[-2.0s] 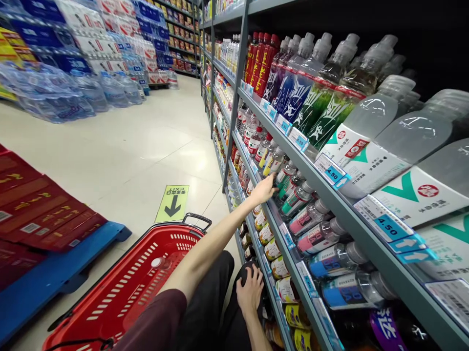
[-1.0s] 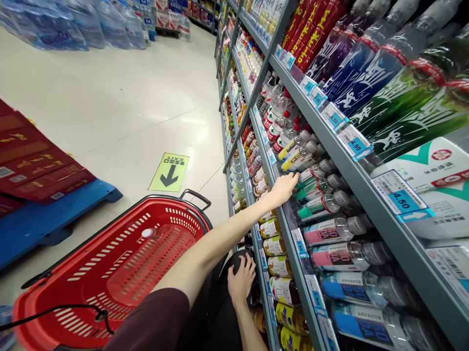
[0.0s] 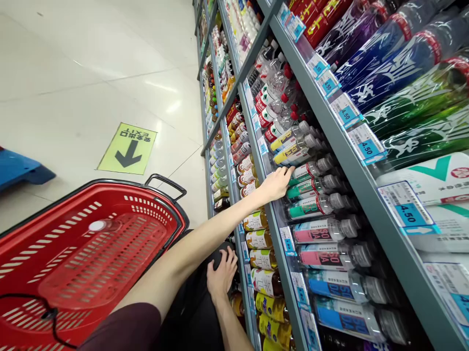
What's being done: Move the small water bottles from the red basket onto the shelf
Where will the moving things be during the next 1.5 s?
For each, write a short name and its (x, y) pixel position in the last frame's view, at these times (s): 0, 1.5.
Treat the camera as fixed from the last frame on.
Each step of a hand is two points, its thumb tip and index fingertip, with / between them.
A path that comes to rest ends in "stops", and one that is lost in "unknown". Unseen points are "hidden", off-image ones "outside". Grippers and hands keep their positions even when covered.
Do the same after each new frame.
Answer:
left hand: (287, 185)/(293, 168) (209, 268)/(224, 261)

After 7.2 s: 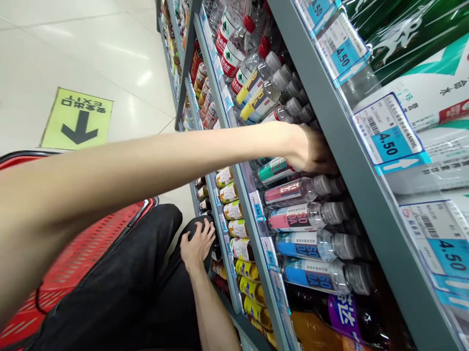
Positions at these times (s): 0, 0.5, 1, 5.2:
right hand: (191, 235)/(194, 224) (190, 235)/(193, 224) (190, 235)/(194, 224) (168, 245)/(174, 235)

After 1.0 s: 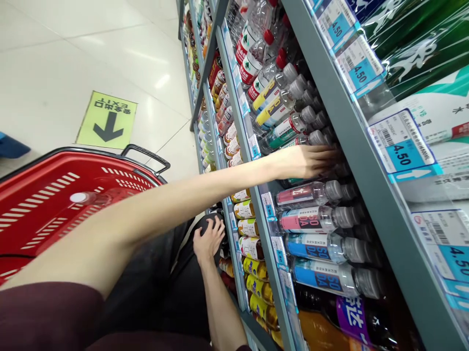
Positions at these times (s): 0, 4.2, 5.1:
small water bottle with white cap and green label: (86, 199) hidden (172, 260)
right hand: (203, 230)/(207, 221) (183, 238)/(188, 229) (149, 282)/(173, 253)

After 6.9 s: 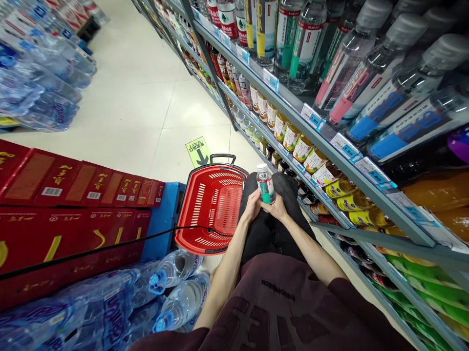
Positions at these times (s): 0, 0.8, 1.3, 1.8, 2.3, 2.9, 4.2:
small water bottle with white cap and green label: (266, 185) (262, 191) (258, 198) (258, 197) (257, 197) (257, 197) (254, 227)
left hand: (261, 190)/(267, 188) (254, 189)/(265, 190) (243, 187)/(258, 186) (243, 189)/(260, 187) (244, 190)/(262, 187) (244, 191)/(261, 190) (228, 227)/(252, 205)
right hand: (259, 201)/(264, 195) (263, 199)/(259, 205) (263, 193)/(253, 213) (264, 192)/(254, 210) (264, 192)/(256, 213) (265, 191)/(255, 210) (271, 230)/(252, 244)

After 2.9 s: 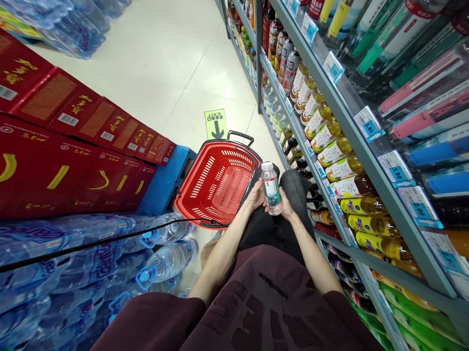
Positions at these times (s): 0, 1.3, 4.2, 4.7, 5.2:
small water bottle with white cap and green label: (271, 188) (276, 220) (279, 222) (274, 219) (275, 218)
left hand: (261, 178)/(277, 182) (260, 215)/(278, 196) unknown
right hand: (280, 185)/(264, 200) (292, 228)/(264, 235) (292, 232)/(265, 236) (285, 224)/(262, 232) (287, 217)/(260, 232)

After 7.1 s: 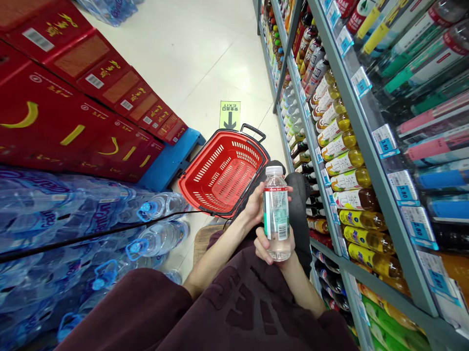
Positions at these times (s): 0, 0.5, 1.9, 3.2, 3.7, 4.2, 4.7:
small water bottle with white cap and green label: (277, 214) (277, 213) (275, 210) (273, 208) (272, 208) (270, 206) (269, 203)
right hand: (281, 213)/(252, 220) (282, 215)/(258, 224) (280, 210)/(259, 219) (279, 208)/(256, 215) (278, 208)/(257, 214) (279, 206)/(262, 216) (280, 207)/(271, 205)

